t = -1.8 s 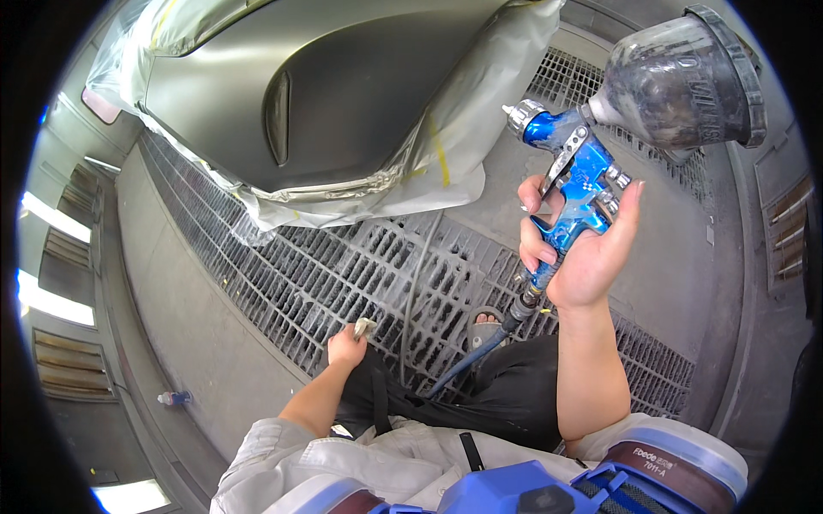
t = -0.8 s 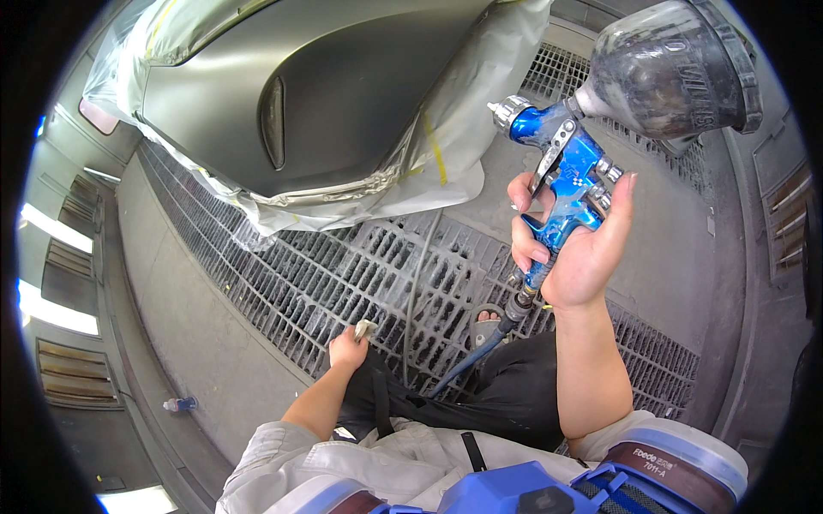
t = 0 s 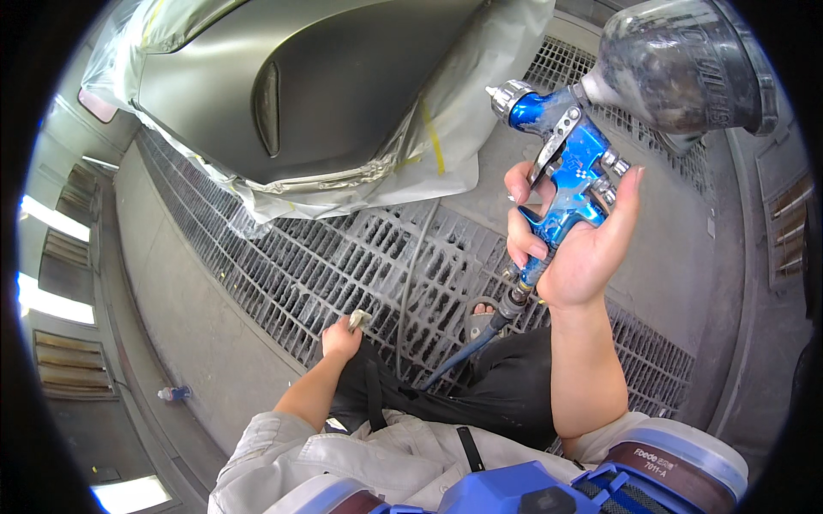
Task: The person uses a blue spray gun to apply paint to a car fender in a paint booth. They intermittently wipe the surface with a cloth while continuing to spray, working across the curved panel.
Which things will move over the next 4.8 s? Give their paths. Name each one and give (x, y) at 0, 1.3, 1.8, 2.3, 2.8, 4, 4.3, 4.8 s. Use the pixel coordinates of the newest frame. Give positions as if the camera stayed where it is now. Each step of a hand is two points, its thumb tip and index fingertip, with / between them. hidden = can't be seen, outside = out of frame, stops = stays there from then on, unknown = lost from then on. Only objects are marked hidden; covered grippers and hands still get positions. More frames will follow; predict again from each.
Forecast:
blue spray gun with paint cup: (580, 144) (589, 152) (576, 148) (544, 123) (541, 122) (388, 179) (378, 172) (436, 175)
off-white wiping cloth: (359, 320) (369, 317) (362, 317) (311, 328) (375, 321) (371, 329) (359, 302) (312, 227)
left hand: (358, 328)/(350, 324) (367, 325)/(359, 320) (360, 323)/(353, 320) (306, 323)/(303, 325) (365, 327)/(361, 325) (364, 339)/(363, 333) (367, 305)/(363, 298) (345, 203)/(332, 180)
right hand: (643, 165)/(536, 157) (651, 178)/(540, 186) (634, 169)/(527, 184) (594, 136)/(504, 156) (595, 134)/(505, 149) (406, 171)/(392, 205) (400, 163)/(379, 198) (471, 166)/(427, 212)

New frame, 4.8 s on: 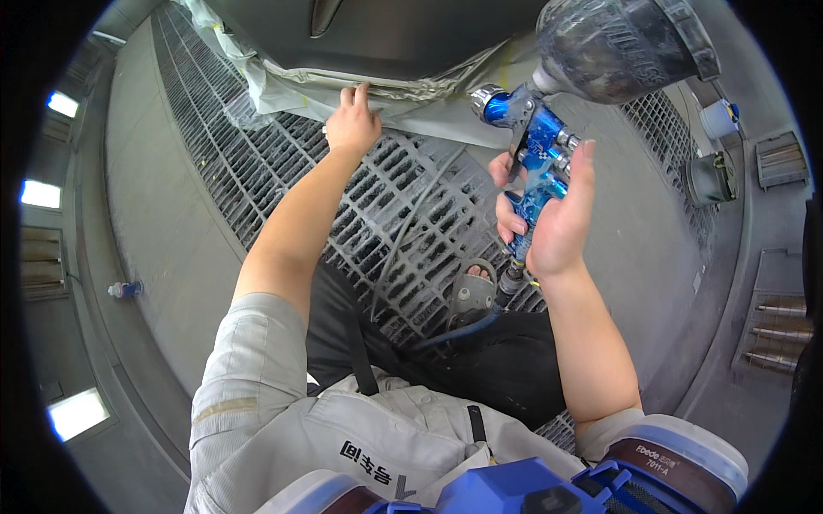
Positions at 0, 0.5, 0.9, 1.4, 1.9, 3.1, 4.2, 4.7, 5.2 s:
blue spray gun with paint cup: (543, 128) (550, 138) (549, 139) (546, 137) (546, 137) (552, 137) (550, 131) (550, 129) (579, 138)
off-white wiping cloth: (325, 130) (322, 132) (333, 141) (401, 137) (408, 130) (380, 104) (414, 122) (406, 133) (333, 253)
left hand: (372, 115)/(366, 86) (366, 122)/(366, 84) (375, 129)/(366, 86) (393, 118)/(362, 87) (399, 114)/(359, 87) (364, 88)/(360, 92) (397, 88)/(384, 90) (394, 108)/(390, 99) (326, 223)/(339, 230)
right hand: (589, 139)/(510, 162) (602, 154)/(515, 166) (603, 156)/(513, 171) (595, 155)/(510, 170) (600, 154)/(509, 170) (605, 157)/(513, 174) (601, 150)/(509, 163) (592, 146)/(512, 165) (626, 163)/(534, 173)

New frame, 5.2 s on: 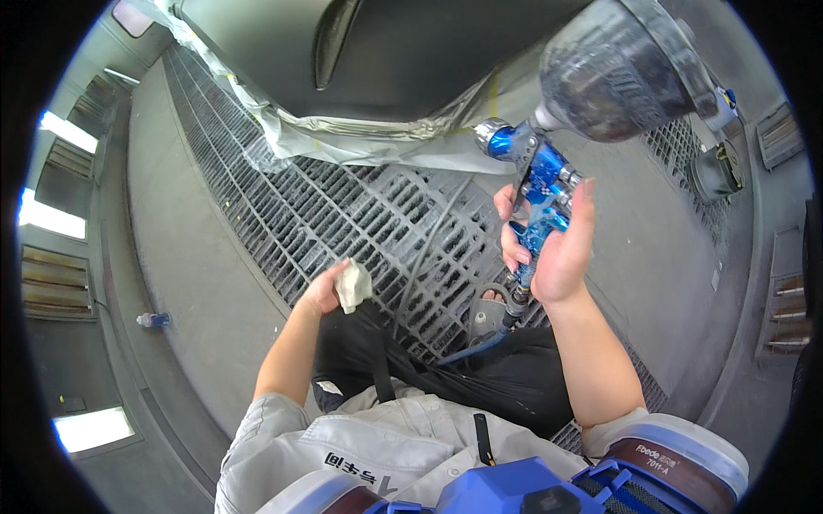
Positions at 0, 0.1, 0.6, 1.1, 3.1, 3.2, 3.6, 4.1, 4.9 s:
blue spray gun with paint cup: (547, 162) (558, 158) (635, 169) (666, 174) (624, 160) (623, 160) (618, 160) (609, 157) (598, 155)
left hand: (345, 258)/(358, 264) (351, 271)/(356, 269) (357, 274)/(352, 265) (353, 267)/(343, 266) (360, 270)/(351, 283) (360, 271)/(351, 283) (360, 279)/(351, 287) stops
right hand: (591, 177)/(512, 200) (607, 178)/(518, 197) (678, 204)/(588, 181) (694, 212)/(624, 169) (668, 195)/(574, 178) (665, 194)/(572, 179) (662, 192)/(568, 185) (654, 187)/(559, 177) (641, 178)/(557, 179)

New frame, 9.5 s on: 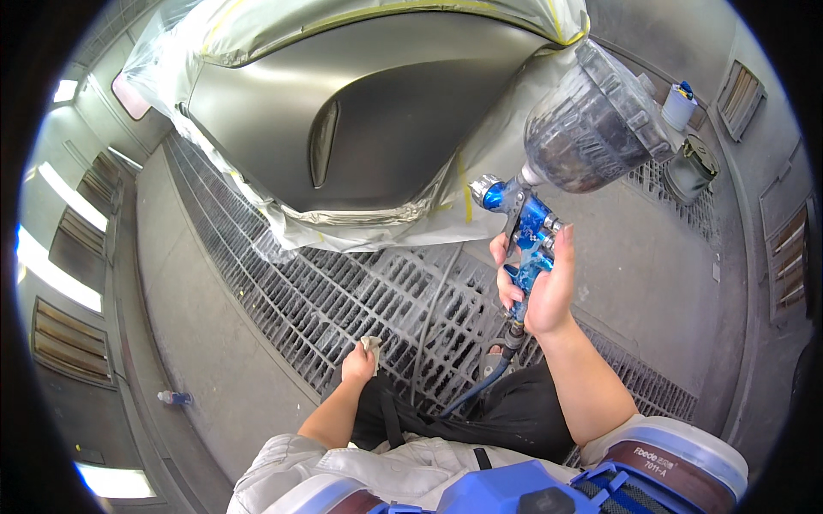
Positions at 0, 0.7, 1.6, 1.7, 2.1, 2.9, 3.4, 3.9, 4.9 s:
off-white wiping cloth: (372, 347) (367, 342) (367, 348) (367, 347) (357, 348) (342, 345) (342, 348) (347, 348) (433, 304)
left hand: (370, 350)/(364, 350) (365, 344)/(360, 341) (366, 339)/(361, 340) (364, 340)/(361, 339) (354, 344)/(349, 336) (334, 344)/(328, 336) (328, 343)/(328, 338) (339, 336)/(338, 334) (407, 268)/(411, 262)
right hand: (570, 221)/(505, 234) (574, 222)/(507, 226) (576, 223)/(508, 237) (575, 224)/(509, 237) (579, 223)/(508, 237) (578, 221)/(506, 239) (575, 220)/(507, 237) (576, 220)/(505, 235) (573, 215)/(510, 215)

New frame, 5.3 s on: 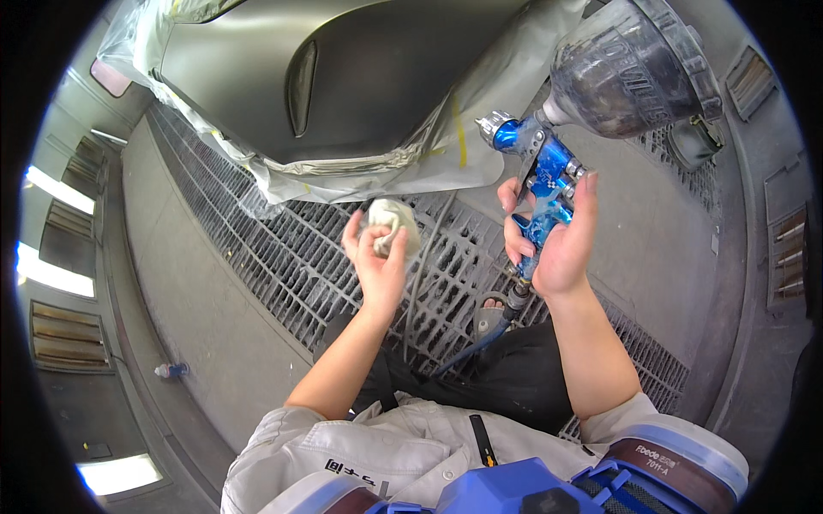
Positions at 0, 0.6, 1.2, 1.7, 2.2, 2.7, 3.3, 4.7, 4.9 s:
blue spray gun with paint cup: (550, 157) (556, 165) (550, 168) (540, 162) (541, 164) (544, 165) (543, 164) (531, 156) (529, 156)
off-white wiping cloth: (392, 226) (364, 307) (355, 329) (352, 324) (356, 323) (357, 323) (357, 322) (348, 317) (352, 317)
left hand: (403, 232)/(390, 235) (346, 287)/(346, 284) (336, 313)/(335, 318) (333, 307)/(327, 311) (343, 311)/(333, 308) (341, 311)/(333, 309) stops
right hand: (592, 169)/(514, 175) (600, 177)/(519, 197) (594, 173)/(517, 206) (575, 171)/(508, 192) (577, 172)/(508, 195) (578, 174)/(510, 194) (580, 174)/(509, 194) (572, 164)/(500, 185) (571, 164)/(498, 186)

